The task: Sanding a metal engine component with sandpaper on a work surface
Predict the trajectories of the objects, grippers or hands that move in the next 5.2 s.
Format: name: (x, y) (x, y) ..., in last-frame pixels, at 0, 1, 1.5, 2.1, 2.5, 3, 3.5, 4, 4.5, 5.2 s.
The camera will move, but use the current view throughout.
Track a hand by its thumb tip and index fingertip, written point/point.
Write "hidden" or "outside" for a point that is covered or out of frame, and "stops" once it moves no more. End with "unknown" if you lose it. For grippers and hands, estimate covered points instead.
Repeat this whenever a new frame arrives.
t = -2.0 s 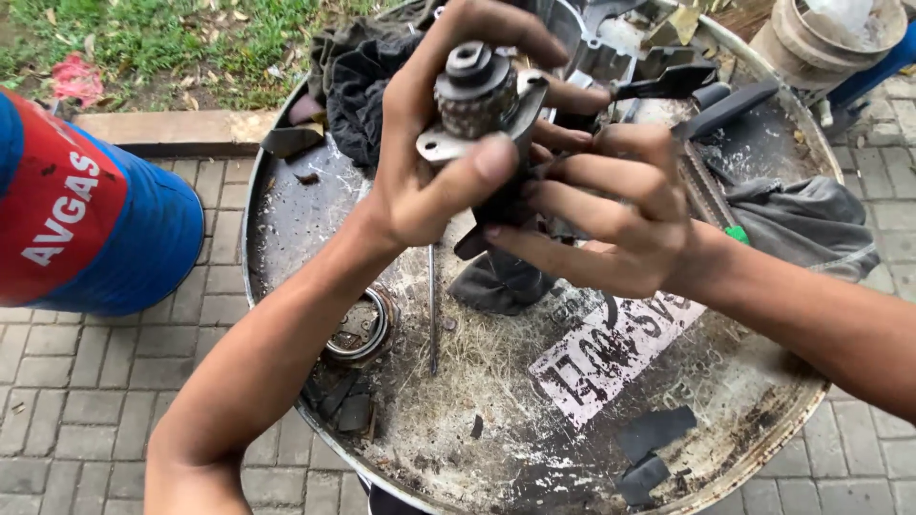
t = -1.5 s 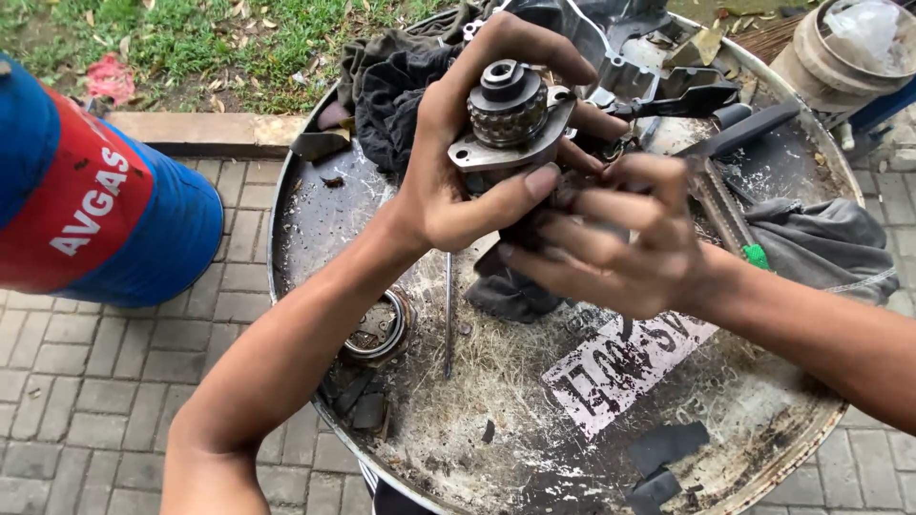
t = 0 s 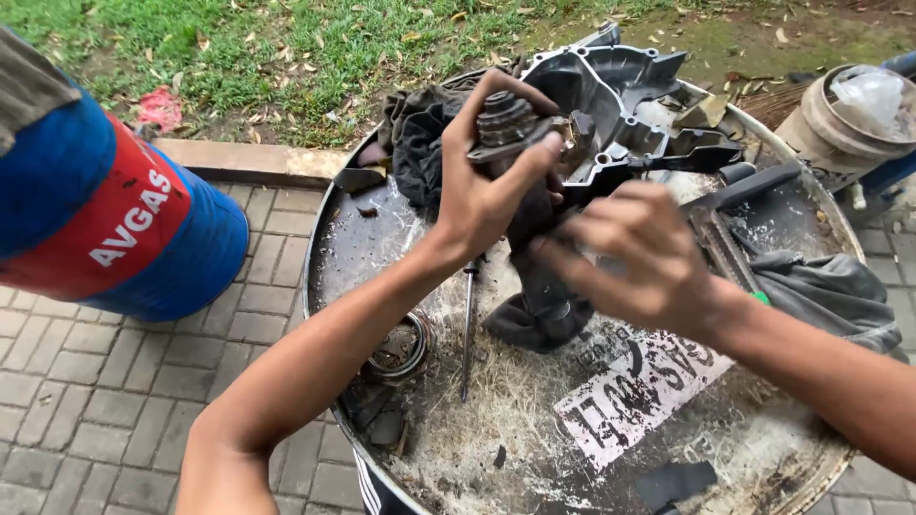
metal shaft with sprocket and flange: (508, 132) (509, 163) (596, 299) (572, 289) (534, 273) (518, 260) (539, 285) (519, 271) (532, 284) (535, 256)
folded piece of sandpaper: (551, 236) (552, 244) (701, 253) (650, 269) (632, 255) (603, 228) (612, 255) (577, 268) (595, 251) (599, 227)
left hand: (557, 140)/(542, 112) (559, 169)/(556, 142) (631, 345)/(648, 235) (613, 329)/(608, 273) (578, 317)/(555, 288) (563, 306)/(548, 258) (578, 341)/(570, 274) (562, 318)/(535, 269) (567, 330)/(576, 273) (577, 292)/(550, 249)
right hand: (558, 252)/(547, 239) (572, 255)/(568, 237) (706, 269)/(744, 242) (648, 278)/(654, 256) (626, 258)/(630, 272) (610, 245)/(623, 226) (592, 295)/(585, 315) (590, 312)/(580, 317) (575, 299)/(595, 287) (609, 267)/(595, 234)

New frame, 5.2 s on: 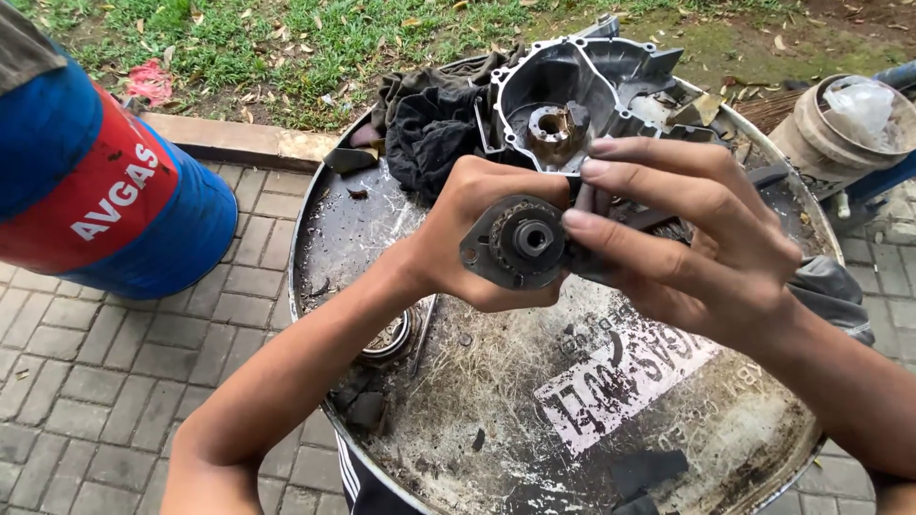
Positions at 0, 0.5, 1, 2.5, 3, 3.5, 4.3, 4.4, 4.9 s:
metal shaft with sprocket and flange: (521, 242) (523, 229) (531, 233) (525, 236) (525, 230) (525, 235) (519, 224) stops
folded piece of sandpaper: (585, 215) (593, 231) (598, 204) (594, 203) (593, 216) (586, 228) (593, 200) (613, 195) (601, 210)
left hand: (562, 280)/(536, 235) (565, 265)/(584, 199) (573, 280)/(550, 235) (568, 276)/(539, 251) (571, 273)/(539, 247) (568, 273)/(533, 246) (568, 257)/(527, 241) stops
right hand: (593, 255)/(581, 221) (600, 250)/(592, 236) (591, 254)/(593, 254) (576, 264)/(589, 269) (577, 277)/(588, 279) (572, 271)/(583, 274) (578, 244)/(594, 246) (590, 239)/(597, 252) (577, 278)/(589, 274)

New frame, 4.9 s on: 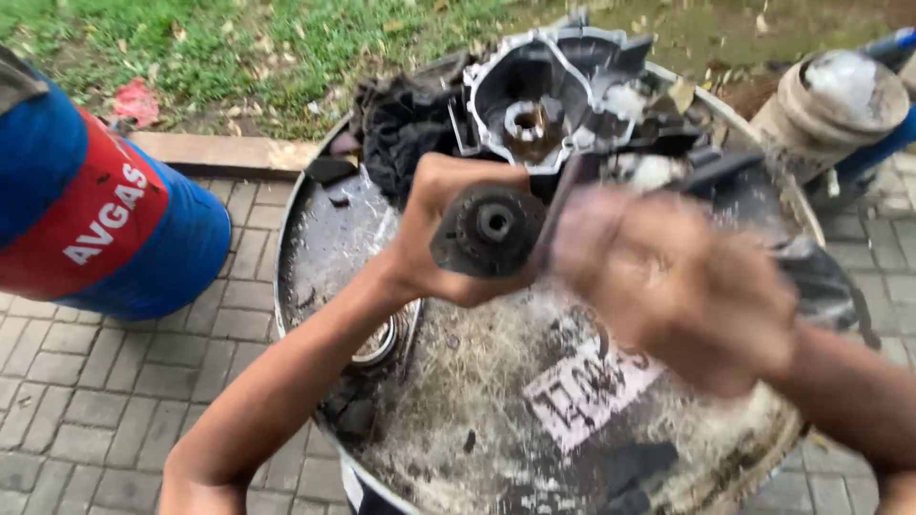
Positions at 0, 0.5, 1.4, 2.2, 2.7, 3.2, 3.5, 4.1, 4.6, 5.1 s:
metal shaft with sprocket and flange: (488, 229) (488, 232) (492, 242) (496, 257) (479, 231) (476, 226) (480, 232) (477, 222) (501, 231) (500, 221)
folded piece of sandpaper: (564, 210) (550, 215) (574, 193) (592, 163) (591, 193) (605, 244) (559, 229) (543, 276) (554, 245) (569, 199)
left hand: (533, 260)/(498, 248) (529, 264)/(485, 241) (534, 282)/(508, 253) (540, 292)/(509, 264) (528, 261)/(493, 234) (525, 265)/(501, 230) (530, 269)/(502, 231) (527, 269)/(502, 228) (544, 248)/(508, 236) (533, 245)/(491, 232)
right hand: (545, 278)/(556, 274) (538, 264)/(546, 268) (588, 229)/(607, 230) (597, 178)/(597, 170) (589, 203)/(569, 180) (606, 251)/(587, 221) (575, 238)/(559, 221) (551, 281)/(540, 275) (555, 250)/(555, 261) (540, 275)/(554, 268)

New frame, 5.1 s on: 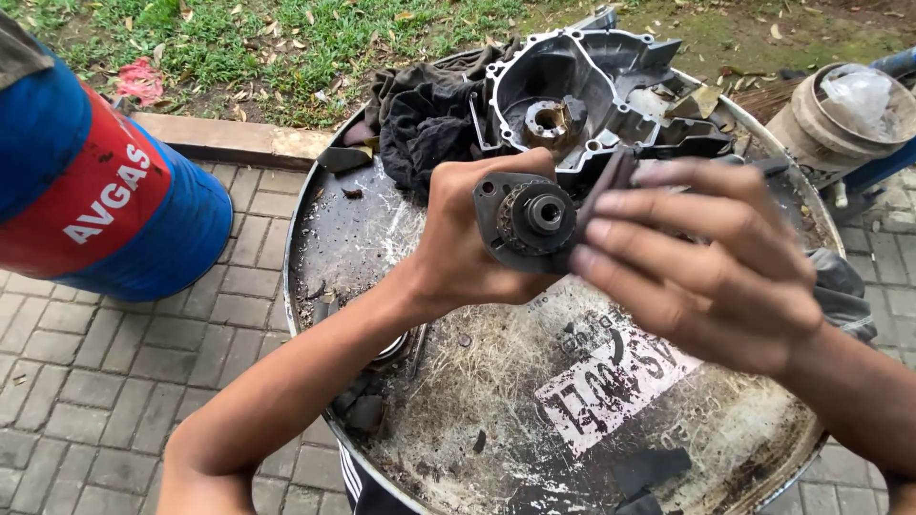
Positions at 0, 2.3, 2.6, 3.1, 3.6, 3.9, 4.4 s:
metal shaft with sprocket and flange: (530, 220) (523, 220) (523, 234) (517, 262) (519, 276) (516, 263) (507, 234)
folded piece of sandpaper: (603, 200) (593, 208) (569, 253) (555, 296) (565, 284) (601, 217) (587, 247)
left hand: (564, 246)/(519, 231) (558, 254)/(519, 240) (551, 267)/(532, 246) (539, 293)/(514, 268) (537, 305)/(525, 283) (552, 302)/(533, 271) (547, 279)/(525, 240)
right hand: (566, 277)/(585, 271) (592, 266)/(578, 268) (594, 290)/(598, 273) (553, 340)/(566, 334) (576, 332)/(557, 329) (632, 219)/(627, 210) (556, 296)/(574, 197)

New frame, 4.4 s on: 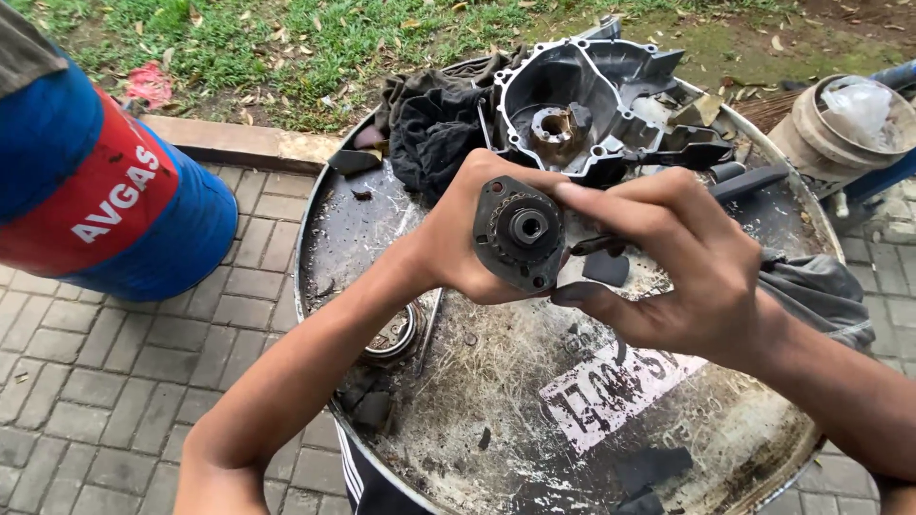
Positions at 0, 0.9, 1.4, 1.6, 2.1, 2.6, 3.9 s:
metal shaft with sprocket and flange: (521, 232) (546, 227) (549, 210) (544, 200) (546, 205) (535, 192) (548, 207)
folded piece of sandpaper: (598, 245) (631, 231) (601, 244) (590, 245) (581, 243) (587, 248) (583, 240)
left hand: (560, 276)/(538, 238) (587, 267)/(579, 199) (590, 223)/(581, 146) (593, 206)/(561, 150) (595, 212)/(539, 152) (585, 202)/(531, 143) (587, 220)/(531, 153)
right hand: (568, 292)/(586, 197) (637, 231)/(657, 227) (600, 262)/(603, 264) (598, 269)/(590, 267) (575, 270)/(576, 270) (567, 283)/(593, 273) (587, 247)/(591, 258)

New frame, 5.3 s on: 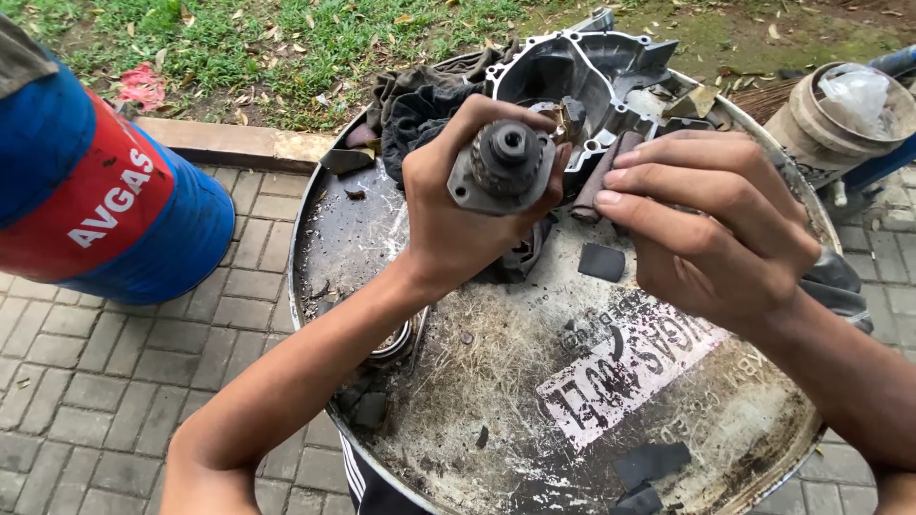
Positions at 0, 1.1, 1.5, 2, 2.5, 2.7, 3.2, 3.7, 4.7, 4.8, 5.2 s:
metal shaft with sprocket and flange: (504, 163) (536, 204) (541, 204) (541, 207) (538, 201) (534, 201) (529, 193) (535, 198) stops
folded piece of sandpaper: (604, 179) (608, 187) (606, 200) (604, 201) (574, 238) (585, 216) (619, 218) (588, 212) (607, 178) (578, 221) (609, 178)
left hand: (570, 172)/(541, 131) (584, 213)/(524, 157) (585, 216)/(528, 144) (569, 201)/(510, 133) (571, 188)/(523, 148) (579, 198)/(556, 146) (584, 193)/(546, 131) (575, 192)/(506, 119) (577, 188)/(545, 113) (571, 189)/(524, 141) (577, 207)/(505, 133)
right hand: (602, 198)/(601, 199) (577, 228)/(586, 230) (585, 246)/(583, 251) (573, 258)/(583, 256) (569, 266)/(569, 273) (580, 247)/(577, 252) (597, 256)/(608, 254) (575, 243)/(584, 254) (582, 229)/(587, 233) (564, 240)/(578, 253) (584, 217)/(592, 230)

